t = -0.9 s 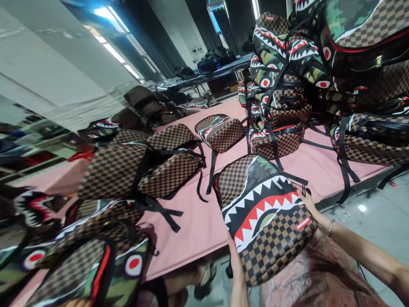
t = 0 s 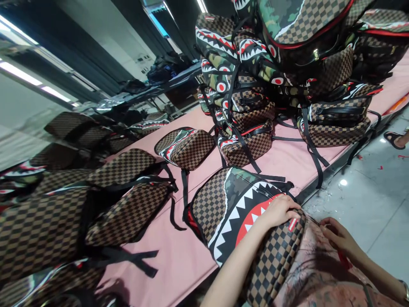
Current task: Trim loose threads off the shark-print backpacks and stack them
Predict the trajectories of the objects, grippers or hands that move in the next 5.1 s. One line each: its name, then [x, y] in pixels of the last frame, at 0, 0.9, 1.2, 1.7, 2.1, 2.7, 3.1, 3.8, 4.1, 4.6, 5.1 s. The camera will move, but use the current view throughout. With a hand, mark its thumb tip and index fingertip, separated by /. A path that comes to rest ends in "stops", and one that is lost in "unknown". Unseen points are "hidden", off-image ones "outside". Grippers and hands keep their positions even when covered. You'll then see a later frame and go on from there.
checkered shark-print backpack: [246, 226] [248, 229] [248, 226] [251, 227] [250, 228] [248, 229] [247, 228] [245, 231] [245, 231] [243, 234] [243, 238]
red and black thread snips: [339, 249] [318, 220] [313, 209] [308, 206] [306, 207] [303, 209] [304, 209] [299, 218] [308, 229] [307, 242] [315, 222]
left hand: [302, 217]/[304, 212] [285, 196]/[290, 191] [283, 219]/[283, 225] [286, 230]/[289, 234] [284, 231]/[289, 234] [284, 233]/[287, 235] [283, 232]/[287, 236] [282, 232]/[287, 237] [282, 232]/[287, 239] [281, 232]/[286, 237] [290, 246]/[294, 252]
right hand: [321, 225]/[320, 228] [312, 216]/[311, 217] [313, 212]/[308, 210] [309, 209]/[303, 210] [308, 209]/[302, 209] [303, 212]/[299, 212] [305, 210]/[301, 210] [300, 219]/[296, 223] [309, 228]/[302, 227] [306, 244]/[302, 238] [310, 222]/[308, 221]

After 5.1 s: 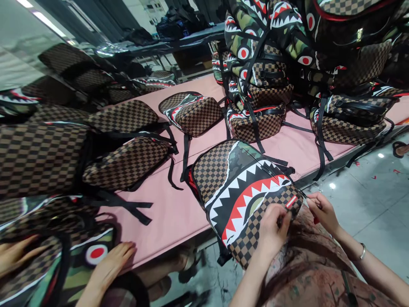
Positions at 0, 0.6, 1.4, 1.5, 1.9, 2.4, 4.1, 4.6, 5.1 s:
checkered shark-print backpack: [244, 201] [252, 201] [257, 199] [260, 199] [257, 201] [252, 197] hidden [250, 197] [255, 191]
red and black thread snips: [313, 203] [313, 205] [310, 212] [310, 211] [316, 201] [278, 165] hidden hidden [265, 244]
left hand: [288, 216]/[290, 223] [299, 211]/[300, 210] [299, 216]/[301, 221] [312, 226]/[313, 232] [310, 243]/[312, 226] [236, 154]/[238, 152] unknown
right hand: [308, 202]/[306, 202] [310, 207]/[307, 201] [309, 213]/[304, 209] [309, 213]/[305, 209] [311, 200]/[308, 197] [275, 166]/[273, 165] unknown

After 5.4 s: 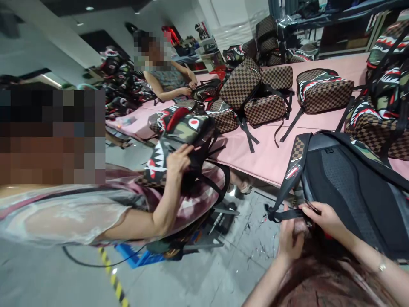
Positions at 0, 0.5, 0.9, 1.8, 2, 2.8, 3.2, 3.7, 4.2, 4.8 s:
checkered shark-print backpack: [348, 194] [350, 193] [362, 199] [371, 198] [371, 198] [369, 196] [367, 195] [367, 199] [367, 201] [364, 197]
red and black thread snips: [313, 209] [306, 195] [313, 199] [332, 213] [331, 213] [332, 210] [334, 210] [324, 177] [339, 186] [324, 198]
left hand: [303, 234]/[300, 216] [278, 222]/[276, 213] [299, 209]/[298, 208] [310, 208]/[310, 213] [308, 205]/[310, 212] [322, 217]/[310, 201] [321, 214]/[310, 200] [322, 212]/[304, 194] [307, 205]/[307, 203] [310, 208]/[309, 205]
right hand: [304, 208]/[300, 213] [294, 197]/[301, 204] [302, 200]/[301, 201] [340, 214]/[335, 219] [340, 213]/[338, 220] [339, 211]/[334, 212] [341, 210]/[338, 215] [319, 179]/[321, 179] [335, 188]/[330, 183] [331, 203]/[325, 197]

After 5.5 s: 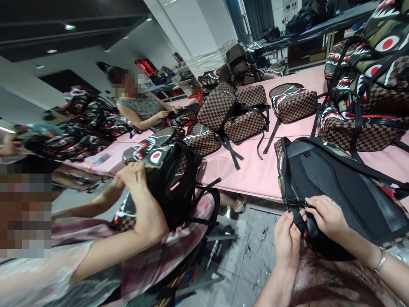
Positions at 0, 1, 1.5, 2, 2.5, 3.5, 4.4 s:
red and black thread snips: [302, 206] [310, 198] [315, 213] [314, 215] [304, 197] [292, 178] [321, 215]
left hand: [295, 214]/[295, 211] [301, 215]/[298, 206] [299, 218]/[290, 205] [302, 219]/[293, 207] [296, 220]/[289, 213] [282, 202]/[287, 195] [311, 214]/[308, 213]
right hand: [310, 207]/[303, 203] [301, 201]/[302, 203] [320, 215]/[313, 210] [316, 217]/[311, 209] [296, 204]/[299, 204] [284, 183]/[294, 188] [316, 215]/[308, 210]

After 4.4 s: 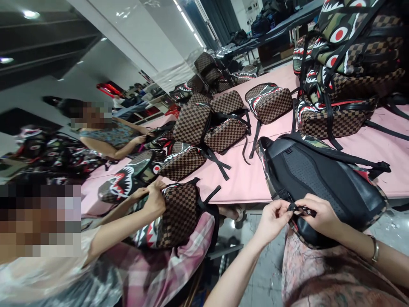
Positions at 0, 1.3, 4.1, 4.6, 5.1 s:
red and black thread snips: [306, 211] [309, 201] hidden hidden [381, 212]
left hand: [295, 214]/[293, 213] [305, 223]/[301, 223] unknown
right hand: [302, 212]/[294, 209] [298, 204]/[304, 210] [358, 189]/[349, 190] [360, 190]/[354, 183] [375, 212]/[367, 205]

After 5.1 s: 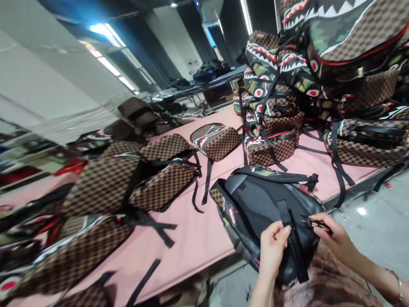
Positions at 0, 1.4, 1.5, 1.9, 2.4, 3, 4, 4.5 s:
checkered shark-print backpack: [267, 220] [273, 188] [273, 186] [267, 217] [266, 218] [266, 215] [280, 225] [282, 224]
red and black thread snips: [318, 224] hidden hidden [321, 217] [314, 221] [319, 218] [329, 220] [325, 227]

